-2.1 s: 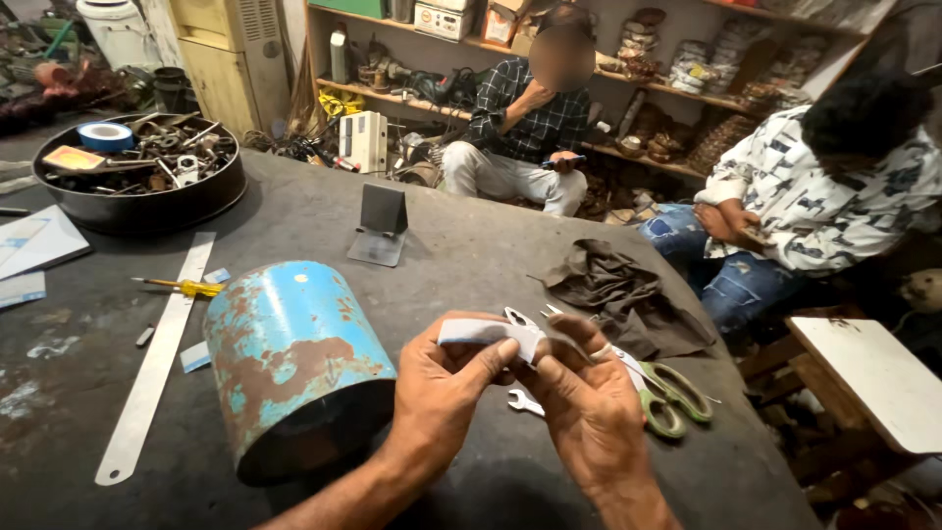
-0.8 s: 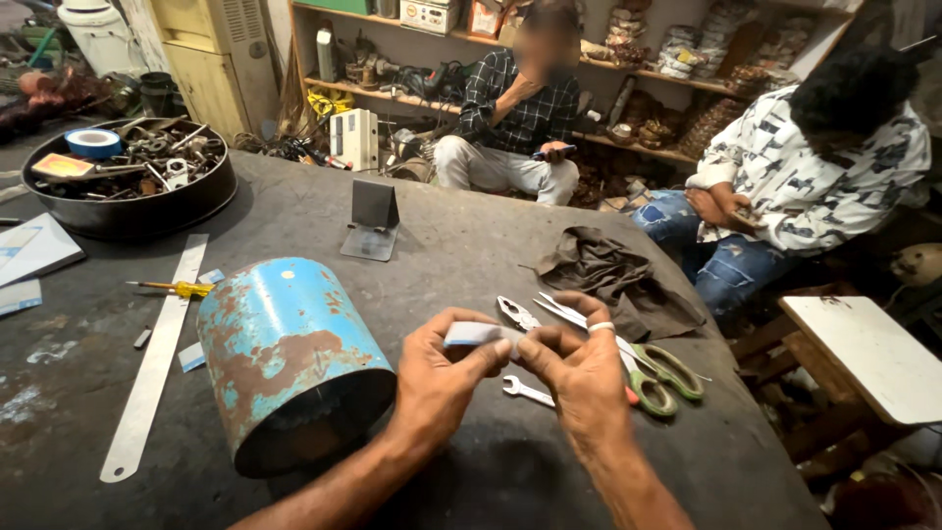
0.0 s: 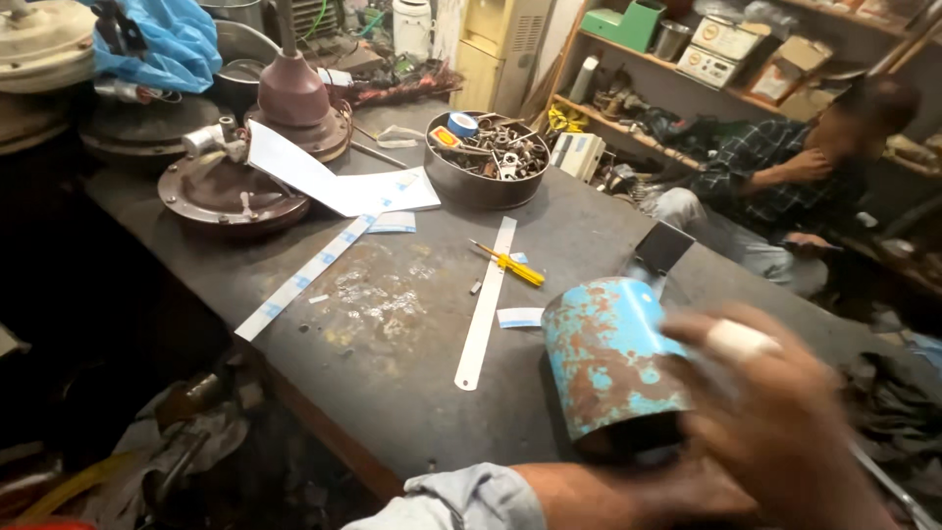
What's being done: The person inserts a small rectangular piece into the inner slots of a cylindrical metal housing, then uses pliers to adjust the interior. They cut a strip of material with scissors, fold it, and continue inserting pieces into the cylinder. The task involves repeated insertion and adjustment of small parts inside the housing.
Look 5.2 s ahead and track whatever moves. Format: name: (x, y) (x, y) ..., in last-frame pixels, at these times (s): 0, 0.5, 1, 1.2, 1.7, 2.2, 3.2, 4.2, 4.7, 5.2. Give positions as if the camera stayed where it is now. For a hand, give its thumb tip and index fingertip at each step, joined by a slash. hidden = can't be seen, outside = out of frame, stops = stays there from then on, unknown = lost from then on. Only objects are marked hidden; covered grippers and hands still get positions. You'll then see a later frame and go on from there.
white insulation strip with blue edge: (520, 317) (613, 311) (787, 302) (791, 353) (797, 432) (790, 429) (833, 431) (830, 439) (826, 437) (808, 455)
left hand: (828, 503)/(833, 461) (867, 520)/(866, 472) (909, 490)/(897, 445) (878, 464)/(864, 424) (839, 447)/(824, 419) (861, 445)/(853, 431) (877, 456)/(877, 442) (874, 468)/(864, 454) (863, 464)/(853, 449) (811, 461)/(795, 462)
right hand: (671, 377)/(673, 336) (494, 319)/(496, 319) (761, 225)/(780, 198) (765, 294)/(774, 274) (809, 413)/(805, 402) (823, 455)/(800, 441) (890, 477)/(892, 460) (879, 471)/(915, 449) (877, 472)/(919, 456) (853, 464)/(864, 446)

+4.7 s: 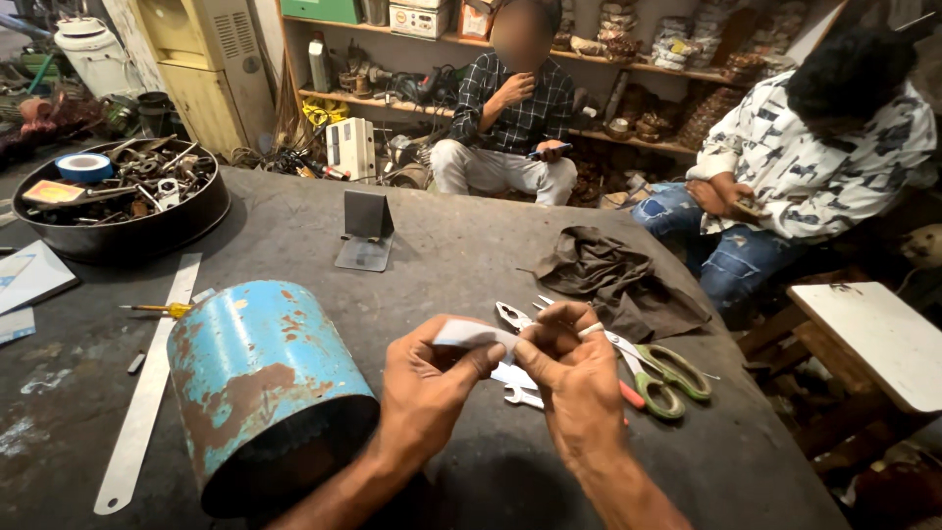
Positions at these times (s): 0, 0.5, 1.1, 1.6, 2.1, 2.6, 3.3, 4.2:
white insulation strip with blue edge: (475, 336) (481, 357) (462, 325) (468, 342) (464, 323) (472, 335) (470, 339) (491, 393)
left hand: (496, 349)/(491, 337) (481, 362)/(476, 368) (477, 336)/(478, 329) (491, 349)/(488, 344) (479, 337)/(478, 327) (493, 347)/(486, 335) (494, 354)/(487, 339) (475, 388)/(488, 379)
right hand: (518, 346)/(544, 312) (508, 346)/(513, 324) (519, 346)/(513, 338) (516, 350)/(511, 340) (517, 348)/(528, 297) (511, 345)/(535, 301) (513, 348)/(543, 310) (539, 407)/(530, 374)

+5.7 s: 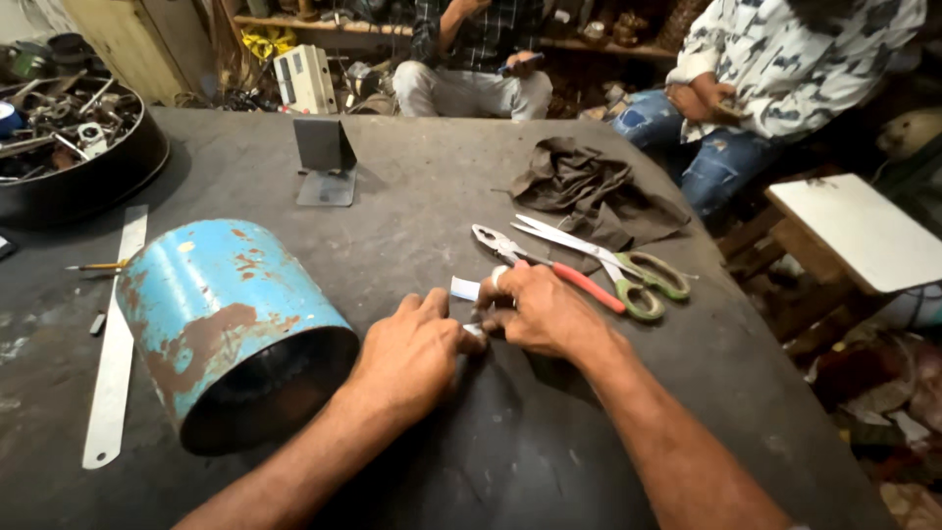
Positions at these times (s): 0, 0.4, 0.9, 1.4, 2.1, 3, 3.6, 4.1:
white insulation strip with blue edge: (467, 289) (467, 289) (467, 289) (467, 289) (467, 289) (467, 289) (490, 288) (485, 310)
white insulation strip with blue edge: (473, 331) (459, 338) (467, 323) (500, 340) (482, 324) (464, 328) (479, 360) (479, 360)
left hand: (445, 356)/(474, 350) (436, 369)/(475, 354) (456, 319)/(454, 302) (466, 347)/(472, 347) (462, 360)/(483, 352) (450, 374)/(451, 358) (469, 305)/(483, 262) (469, 310)/(471, 302)
right hand: (485, 330)/(476, 307) (486, 332)/(469, 316) (506, 282)/(498, 260) (518, 313)/(506, 291) (496, 330)/(494, 311) (493, 322)/(491, 301) (556, 248)/(564, 230) (512, 311)/(512, 285)

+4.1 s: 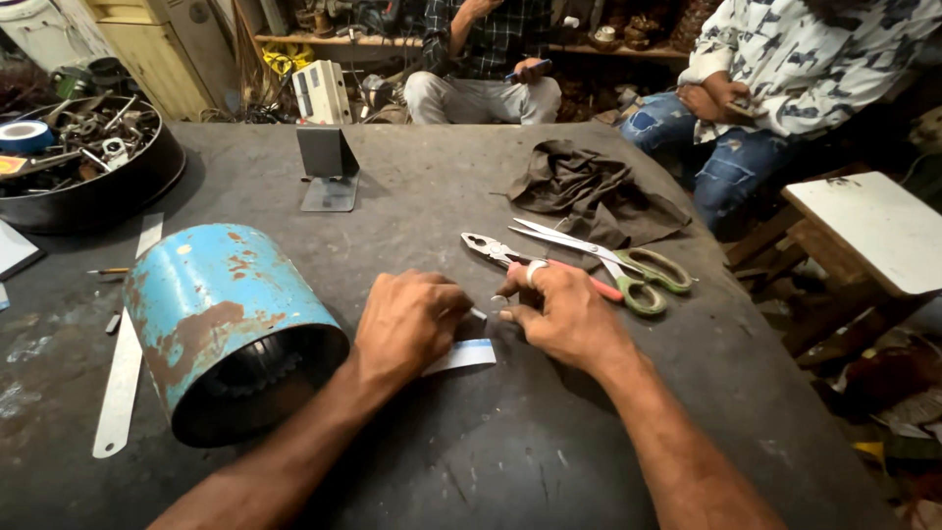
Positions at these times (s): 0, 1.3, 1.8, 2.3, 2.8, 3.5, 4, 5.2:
white insulation strip with blue edge: (477, 314) (482, 311) (478, 314) (467, 309) (480, 315) (489, 315) (484, 307) (443, 249)
left hand: (464, 314)/(468, 306) (456, 337)/(493, 330) (454, 346)/(473, 335) (443, 319)/(459, 305) (466, 328)/(470, 316) (467, 343)/(494, 333) (456, 340)/(487, 332) (444, 273)/(445, 253)
right hand: (508, 315)/(508, 290) (506, 305)/(506, 288) (498, 317)/(494, 300) (504, 294)/(504, 276) (518, 282)/(522, 266) (511, 314)/(512, 295) (504, 313)/(505, 297) (652, 294)/(658, 268)

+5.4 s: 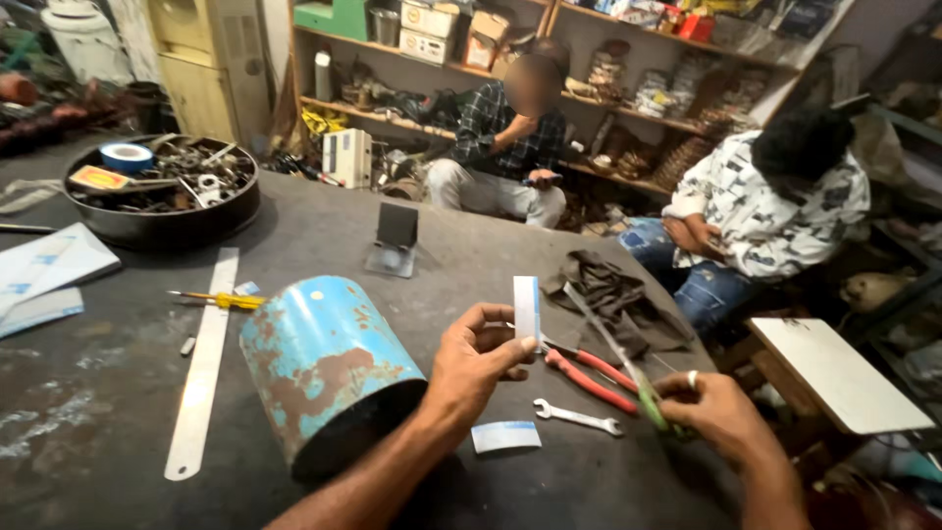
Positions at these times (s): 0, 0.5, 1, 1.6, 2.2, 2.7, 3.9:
white insulation strip with blue edge: (527, 312) (530, 304) (537, 313) (525, 309) (533, 324) (524, 333) (563, 402)
green-handled scissors: (630, 368) (559, 406) (571, 419) (563, 423) (575, 425) (563, 426) (584, 430)
left hand: (529, 342)/(521, 318) (531, 340)/(531, 324) (544, 349)/(540, 335) (519, 326)/(519, 304) (533, 336)/(532, 324) (517, 329)/(518, 299) (555, 373)/(560, 349)
right hand: (656, 403)/(654, 388) (533, 465)/(572, 441) (556, 469)/(583, 462) (555, 483)/(586, 450) (567, 480)/(591, 469) (558, 480)/(585, 468) (570, 472)/(596, 459)

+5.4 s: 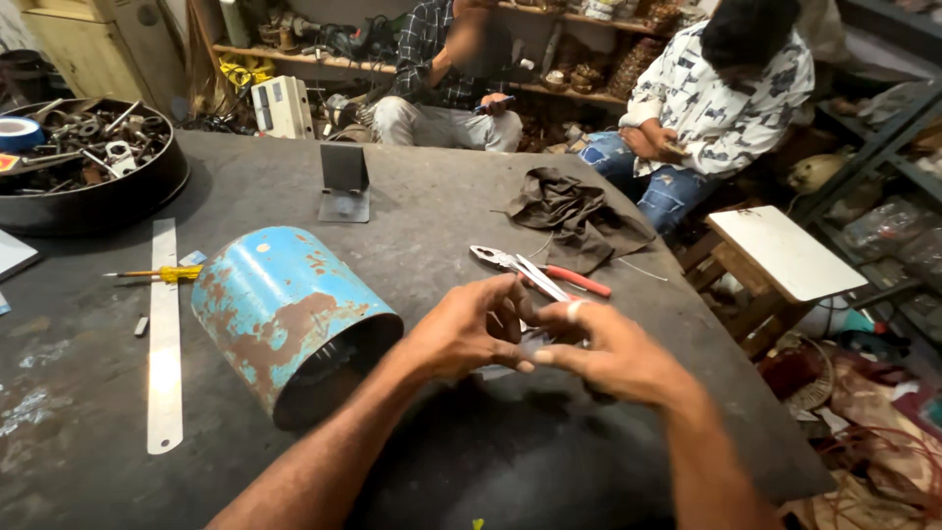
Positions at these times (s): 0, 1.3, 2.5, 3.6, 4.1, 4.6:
white insulation strip with blue edge: (527, 336) (539, 301) (542, 303) (541, 306) (517, 285) (495, 267)
white insulation strip with blue edge: (497, 370) (541, 288) (544, 297) (541, 305) (517, 285) (494, 268)
green-handled scissors: (567, 305) (606, 317) (606, 317) (606, 317) (589, 317) (639, 342)
left hand: (525, 367)/(519, 322) (528, 293)/(528, 279) (529, 295)/(529, 290) (533, 302)/(529, 290) (510, 282)/(504, 274) (483, 262)/(478, 255)
right hand: (542, 356)/(534, 323) (552, 307)/(538, 301) (555, 304)/(541, 313) (560, 298)/(536, 302) (601, 345)/(615, 320) (633, 383)/(673, 373)

